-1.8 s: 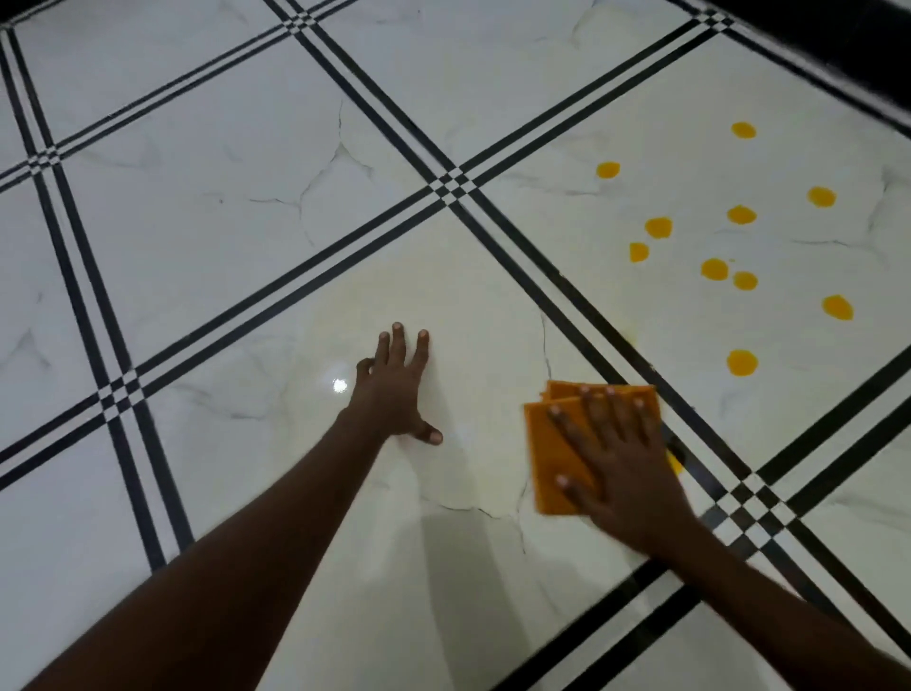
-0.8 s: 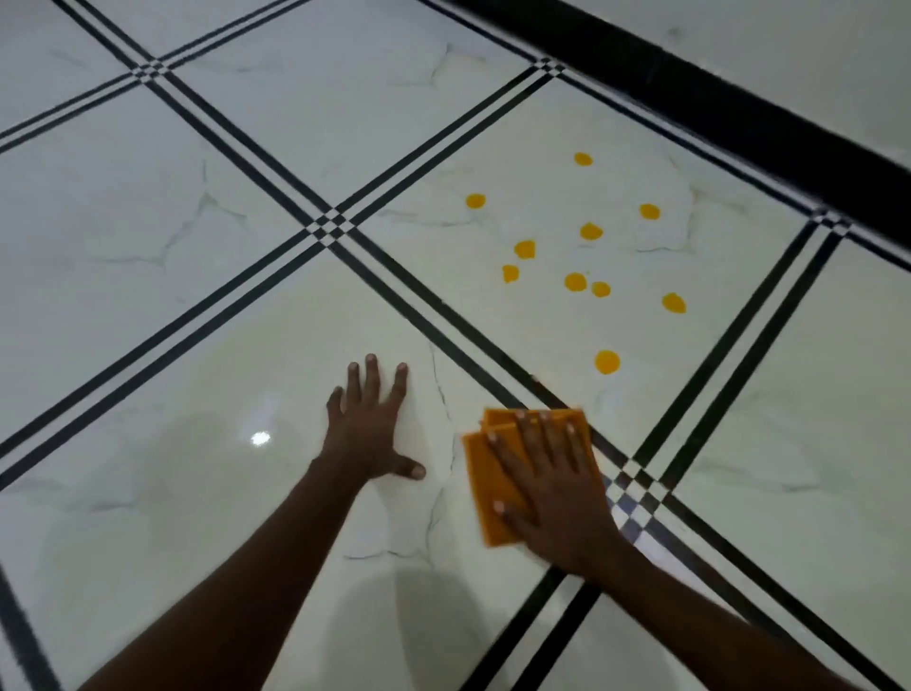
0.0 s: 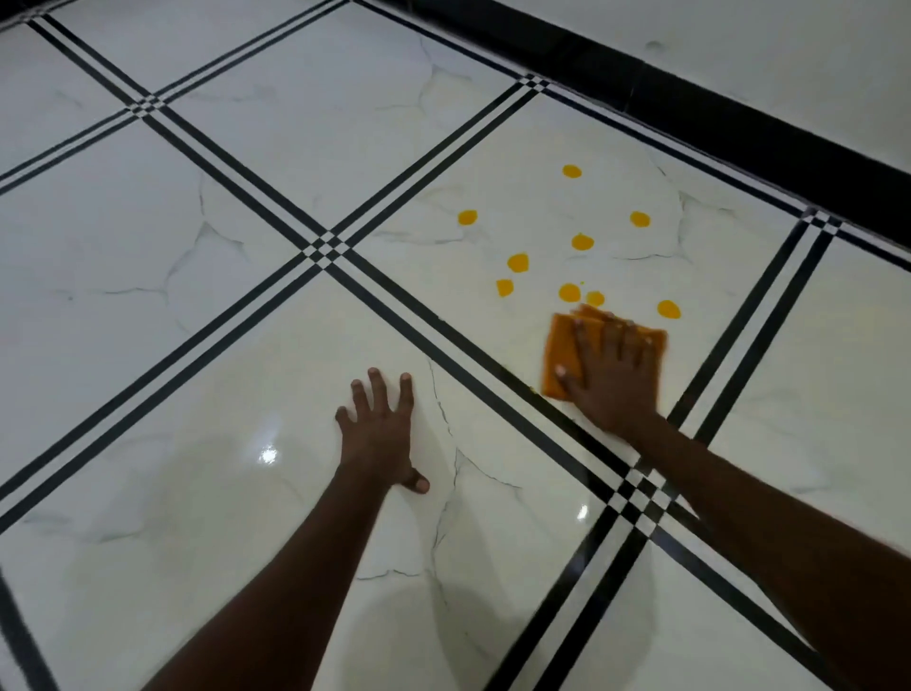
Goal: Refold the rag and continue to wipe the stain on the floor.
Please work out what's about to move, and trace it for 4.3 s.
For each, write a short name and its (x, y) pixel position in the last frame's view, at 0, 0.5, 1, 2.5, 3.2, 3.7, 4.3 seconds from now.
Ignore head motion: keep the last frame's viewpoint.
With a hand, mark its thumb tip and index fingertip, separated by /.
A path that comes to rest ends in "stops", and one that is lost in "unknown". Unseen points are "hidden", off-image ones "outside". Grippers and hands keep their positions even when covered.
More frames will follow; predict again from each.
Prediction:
orange rag: (604, 359) (568, 344) (596, 364) (718, 376) (709, 325) (637, 291) (592, 243)
left hand: (427, 485)/(404, 373) (427, 485)/(403, 373) (431, 480)/(404, 374) (449, 378)/(432, 326) (457, 355)/(435, 258) (456, 352)/(434, 252) (451, 331)/(420, 236)
right hand: (560, 368)/(582, 328) (528, 359)/(549, 318) (556, 379)/(571, 326) (680, 365)/(724, 347) (667, 322)/(704, 303) (610, 286)/(630, 263) (565, 247)/(587, 225)

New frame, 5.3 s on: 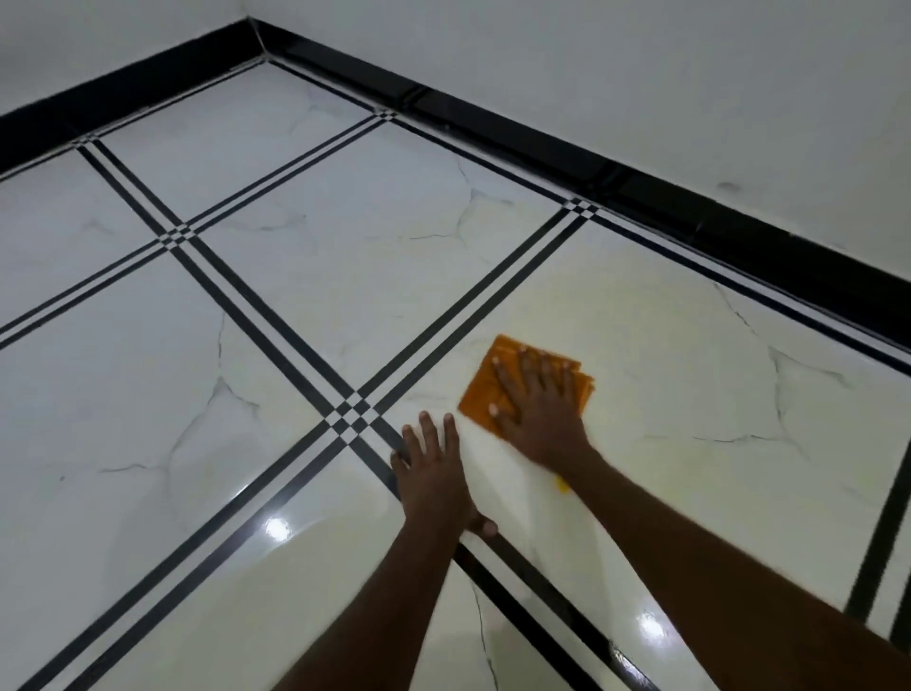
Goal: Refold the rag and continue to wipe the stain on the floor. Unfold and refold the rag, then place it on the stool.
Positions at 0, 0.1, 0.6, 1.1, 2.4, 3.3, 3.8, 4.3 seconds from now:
orange rag: (524, 393) (581, 448) (592, 440) (701, 437) (591, 551) (559, 325) hidden hidden
left hand: (490, 526)/(442, 412) (491, 528)/(444, 412) (506, 533)/(476, 437) (533, 592)/(519, 458) (466, 616)/(440, 476) (520, 342)/(521, 336) unknown
right hand: (493, 406)/(503, 364) (549, 468)/(554, 414) (564, 461)/(572, 412) (669, 448)/(685, 409) (540, 585)/(567, 503) (548, 267)/(529, 287) unknown

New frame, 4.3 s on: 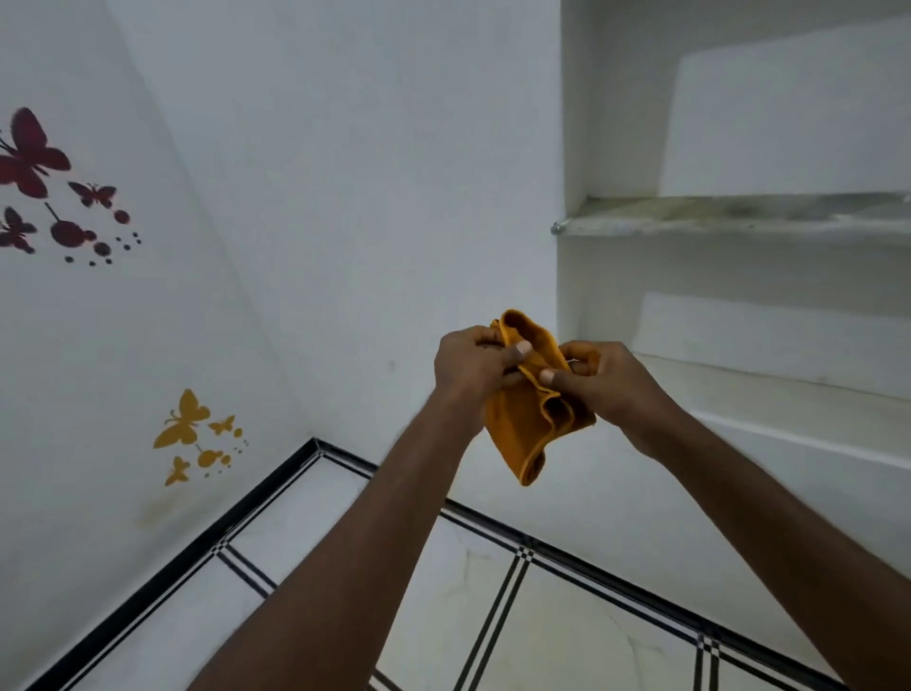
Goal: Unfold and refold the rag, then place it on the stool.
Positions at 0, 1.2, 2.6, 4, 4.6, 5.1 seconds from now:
orange rag: (532, 396) (630, 308) (666, 261) (698, 324) (776, 286) (817, 409)
left hand: (529, 347)/(515, 342) (601, 287)/(559, 303) (564, 197)/(548, 186) (655, 244)/(648, 259) (794, 182)/(766, 203) (708, 347)/(697, 344)
right hand: (538, 367)/(540, 367) (729, 233)/(728, 224) (800, 187)/(790, 173) (726, 220)/(727, 243) (852, 212)/(793, 265) (865, 371)/(829, 370)

